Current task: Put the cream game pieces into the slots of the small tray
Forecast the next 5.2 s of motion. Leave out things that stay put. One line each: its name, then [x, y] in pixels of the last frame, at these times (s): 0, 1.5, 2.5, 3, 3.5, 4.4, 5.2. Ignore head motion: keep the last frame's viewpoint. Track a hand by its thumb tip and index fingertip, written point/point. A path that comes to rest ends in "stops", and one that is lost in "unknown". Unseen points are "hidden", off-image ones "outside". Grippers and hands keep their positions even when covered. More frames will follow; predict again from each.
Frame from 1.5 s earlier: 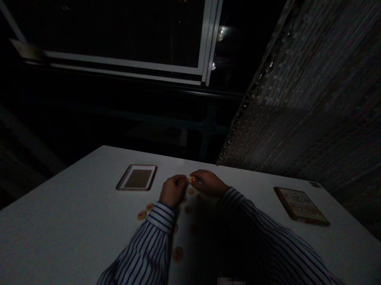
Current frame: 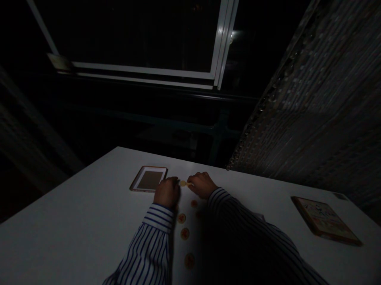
cream game piece with black character: [189, 184] [195, 183] [196, 184] [193, 180] [191, 182] [193, 180] [210, 186]
left hand: [177, 185]/[178, 179] [187, 187]/[184, 185] [186, 191]/[183, 188] [185, 185]/[187, 181] [188, 182]/[189, 180] [191, 180]/[193, 179] [210, 188]/[209, 184]
right hand: [190, 185]/[188, 183] [195, 177]/[192, 178] [197, 186]/[196, 183] [194, 181]/[192, 182] [194, 181]/[191, 184] [197, 178]/[192, 180] [214, 187]/[208, 184]

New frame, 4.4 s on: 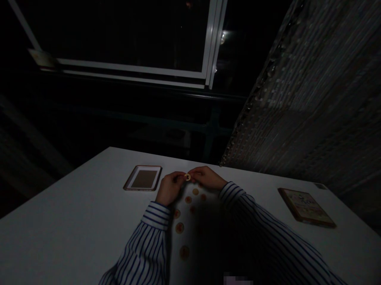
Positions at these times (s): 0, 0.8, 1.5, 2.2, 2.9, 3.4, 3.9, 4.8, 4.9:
cream game piece with black character: [188, 177] [203, 181] [216, 195] [226, 205] [232, 206] [232, 205] [229, 206] hidden hidden
left hand: [186, 176]/[187, 176] [203, 183]/[202, 180] [219, 197]/[216, 193] [226, 204]/[224, 200] [232, 207]/[231, 202] [233, 206]/[232, 201] [228, 213]/[228, 206] [227, 216]/[228, 209] [227, 216]/[227, 210]
right hand: [191, 175]/[187, 177] [206, 182]/[201, 180] [222, 197]/[215, 194] [230, 205]/[225, 202] [237, 212]/[231, 202] [234, 211]/[229, 202] [239, 210]/[234, 201] [241, 214]/[243, 211] [241, 214]/[243, 211]

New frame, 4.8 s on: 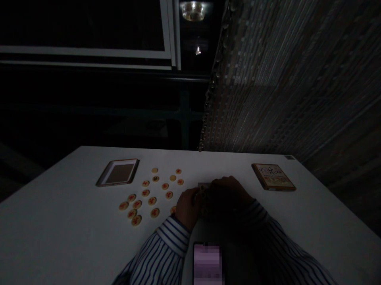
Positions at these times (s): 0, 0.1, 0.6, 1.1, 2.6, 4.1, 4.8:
left hand: [200, 195]/[202, 189] [200, 195]/[201, 189] [200, 195]/[201, 190] [200, 195]/[201, 190] [200, 195]/[201, 191] [184, 190]/[186, 183] [153, 169]/[150, 164]
right hand: [213, 191]/[217, 189] [213, 191]/[216, 189] [213, 192]/[216, 191] [214, 192]/[216, 192] [212, 194]/[214, 192] [218, 178]/[217, 179] [187, 173]/[187, 172]

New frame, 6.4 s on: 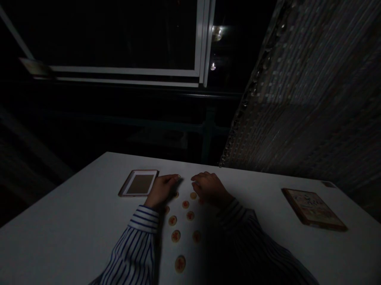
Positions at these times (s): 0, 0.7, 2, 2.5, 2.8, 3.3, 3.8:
cream game piece with black character: [180, 182] [185, 179] [206, 190] [219, 207] [229, 212] stops
right hand: [194, 184]/[191, 181] [191, 180]/[188, 176] [209, 188]/[204, 186] [224, 206]/[217, 203] [234, 212]/[228, 210] [239, 217]/[232, 213] [239, 218]/[231, 214]

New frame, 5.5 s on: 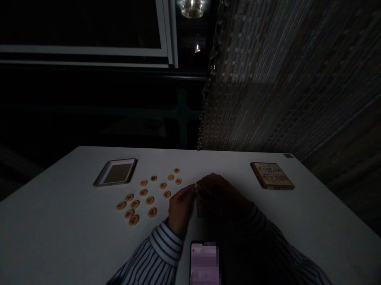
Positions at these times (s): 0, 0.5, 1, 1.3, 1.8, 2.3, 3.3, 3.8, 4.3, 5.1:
left hand: [195, 189]/[197, 185] [197, 194]/[199, 188] [198, 198]/[199, 190] [198, 197]/[199, 190] [198, 197]/[199, 190] [198, 197]/[198, 191] [197, 198]/[199, 191] [197, 197]/[199, 192] [197, 197]/[198, 192] [193, 195]/[193, 189]

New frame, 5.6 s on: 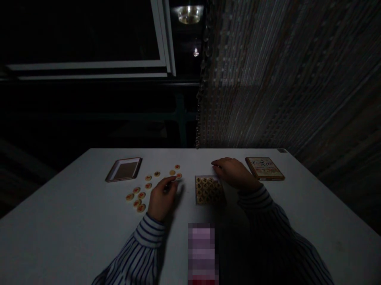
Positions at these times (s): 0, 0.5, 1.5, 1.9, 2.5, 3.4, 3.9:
cream game piece with black character: [157, 173] [157, 173] [155, 175] [157, 174] [155, 171] [167, 168] [177, 170]
left hand: [177, 183]/[176, 177] [155, 181]/[153, 176] [155, 177]/[156, 173] [157, 175]/[158, 173] [156, 171]/[157, 169] [167, 171]/[168, 166] [178, 174]/[179, 168]
right hand: [215, 167]/[211, 164] [200, 165]/[198, 163] [167, 169]/[167, 170] [167, 170]/[167, 169] [168, 170]/[167, 167] [179, 167]/[178, 163] [190, 169]/[187, 164]

